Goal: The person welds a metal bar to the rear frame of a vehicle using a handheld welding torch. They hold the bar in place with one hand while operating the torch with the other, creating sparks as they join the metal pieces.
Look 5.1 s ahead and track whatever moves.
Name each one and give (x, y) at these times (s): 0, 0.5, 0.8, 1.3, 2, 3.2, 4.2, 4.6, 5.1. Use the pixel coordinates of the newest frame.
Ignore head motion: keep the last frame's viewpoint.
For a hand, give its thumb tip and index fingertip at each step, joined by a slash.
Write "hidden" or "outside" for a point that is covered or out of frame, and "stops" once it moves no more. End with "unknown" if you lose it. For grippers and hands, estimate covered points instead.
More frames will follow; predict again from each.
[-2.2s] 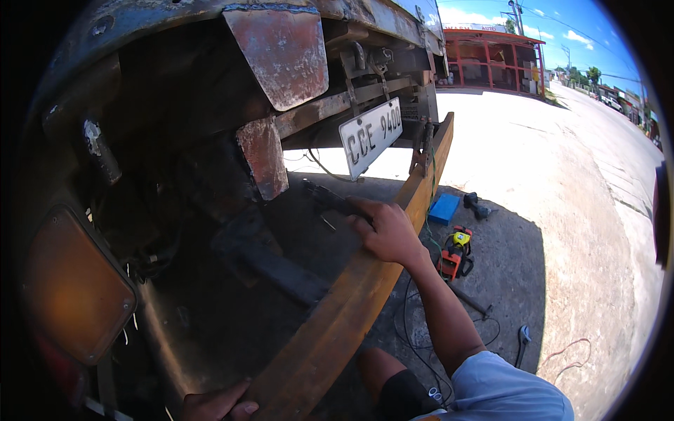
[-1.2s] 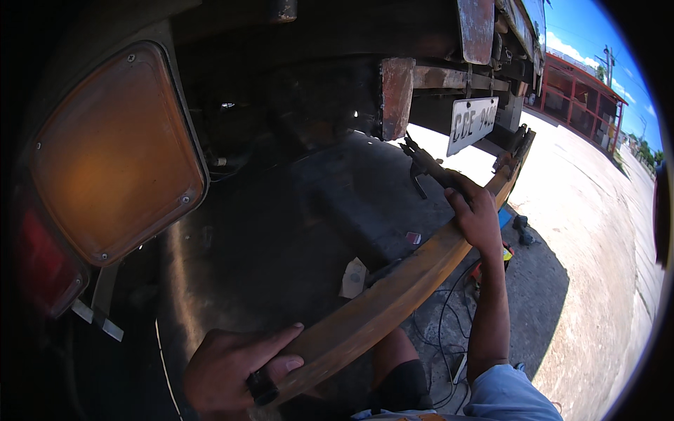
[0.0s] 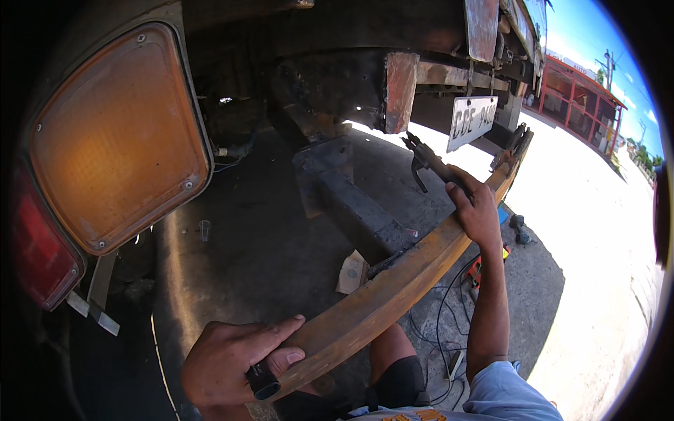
left hand: (308, 359)/(298, 321) (306, 357)/(296, 321) (304, 358)/(297, 321) (296, 362)/(301, 320) (305, 397)/(299, 321) (289, 364)/(300, 326) (291, 362)/(302, 322) (283, 363)/(296, 325) (283, 364)/(300, 324)

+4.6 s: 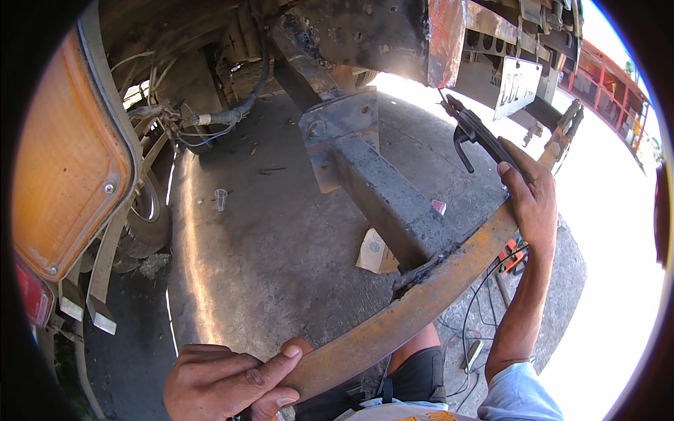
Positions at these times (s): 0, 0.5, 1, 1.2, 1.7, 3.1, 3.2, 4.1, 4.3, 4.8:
black welding electrode holder: (476, 128) (478, 129) (471, 151) (474, 162) (462, 151) outside outside hidden hidden hidden
small black flashlight: (241, 416) (242, 416) (254, 412) (259, 402) (272, 401) (265, 387) (259, 380) (237, 366) (244, 363) hidden
left hand: (278, 394)/(294, 354) (278, 393)/(298, 353) (297, 386)/(301, 347) (303, 384)/(301, 340) (307, 385)/(309, 341) (304, 376)/(299, 342) (302, 373)/(294, 340) (286, 356)/(256, 349) (290, 361)/(255, 349) (293, 367)/(254, 355)
right hand: (503, 171)/(505, 145) (504, 171)/(504, 146) (494, 178)/(495, 149) (509, 201)/(504, 163) (507, 204)/(497, 153) outside outside outside/(243, 4) outside/(258, 5) (277, 2)/(253, 20)

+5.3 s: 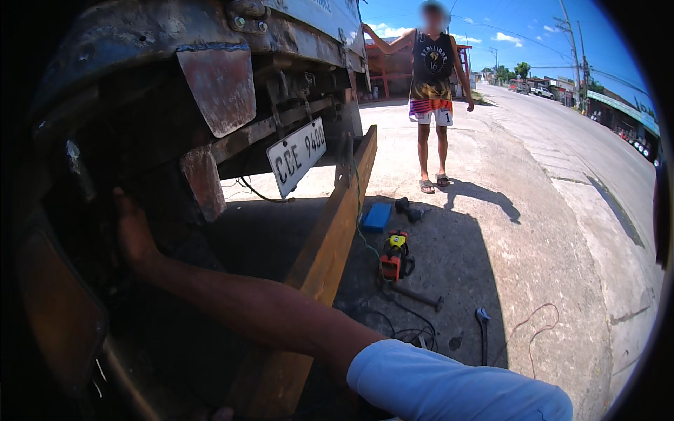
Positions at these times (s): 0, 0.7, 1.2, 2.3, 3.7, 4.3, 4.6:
black welding electrode holder: hidden hidden hidden (73, 192) (95, 158) stops
left hand: (227, 408)/outside (229, 409)/outside (234, 411)/(224, 415) outside/(228, 412) outside stops
right hand: (122, 186)/(108, 203) (117, 188)/(104, 202) (103, 180)/(100, 190) (92, 156)/(78, 166) (87, 163)/(76, 175) stops

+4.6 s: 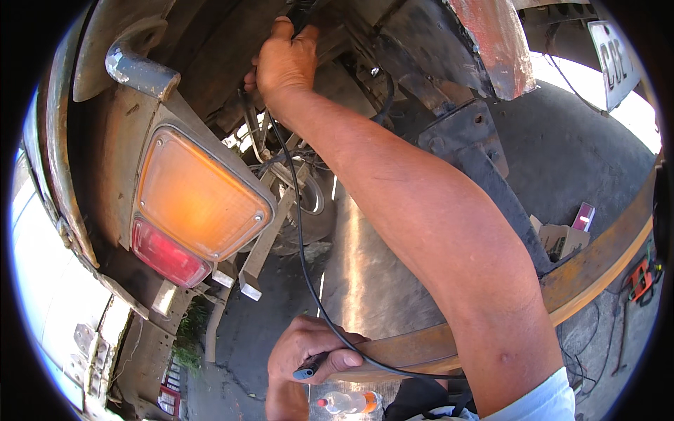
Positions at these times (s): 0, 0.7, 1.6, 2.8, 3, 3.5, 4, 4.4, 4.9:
black welding electrode holder: (300, 14) (281, 38) (268, 87) (305, 32) (308, 29) (290, 18) (319, 28) (285, 69) (249, 106)
small black flashlight: (310, 366) (308, 363) (315, 368) (340, 369) (345, 367) (345, 367) (344, 374) (338, 380) (334, 384)
left hand: (363, 360)/(363, 343) (358, 361)/(349, 353) (353, 348)/(341, 351) (377, 344)/(364, 338) (378, 343)/(365, 341) (378, 344)/(360, 345) (380, 344)/(359, 338) (374, 346)/(356, 342) (375, 350)/(357, 345)
right hand: (282, 19)/(284, 35) (262, 51)/(269, 65) (254, 90)/(270, 95) (292, 48)/(297, 62) (294, 45)/(298, 59) (273, 29)/(273, 47) (305, 44)/(306, 63) (295, 92)/(309, 93) (275, 117)/(270, 97)

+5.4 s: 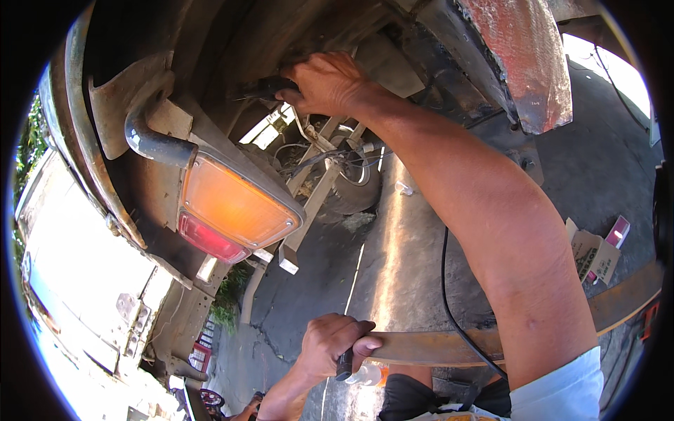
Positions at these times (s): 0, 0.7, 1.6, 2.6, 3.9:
black welding electrode holder: (268, 89) (259, 77) (286, 60) (270, 61) (256, 79)
small black flashlight: (343, 363) (343, 361) (356, 357) (355, 364) (354, 365)
right hand: (283, 99)/(295, 86) (269, 88)/(282, 74) (302, 74)/(305, 51) (300, 63)/(309, 43) (288, 87)/(286, 70)

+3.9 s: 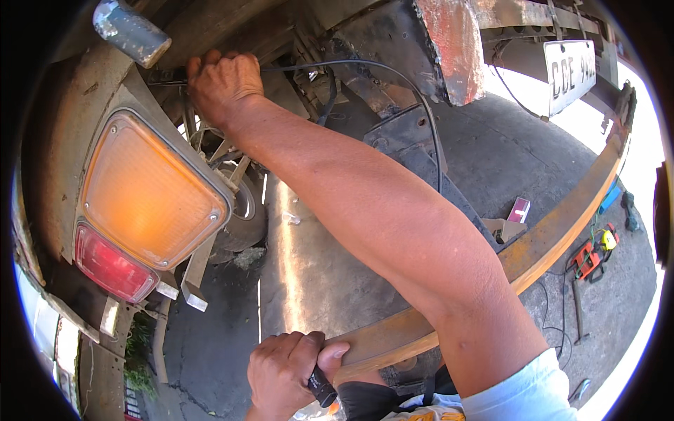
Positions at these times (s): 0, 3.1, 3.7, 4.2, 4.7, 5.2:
black welding electrode holder: (174, 76) hidden (208, 100) (194, 72) (187, 64) (194, 69)
small black flashlight: (320, 386) (389, 343) (321, 371) (318, 380) stops
left hand: (345, 342)/(324, 342) (361, 325)/(354, 330) (324, 328)/(314, 347) (327, 330)/(318, 351) stops

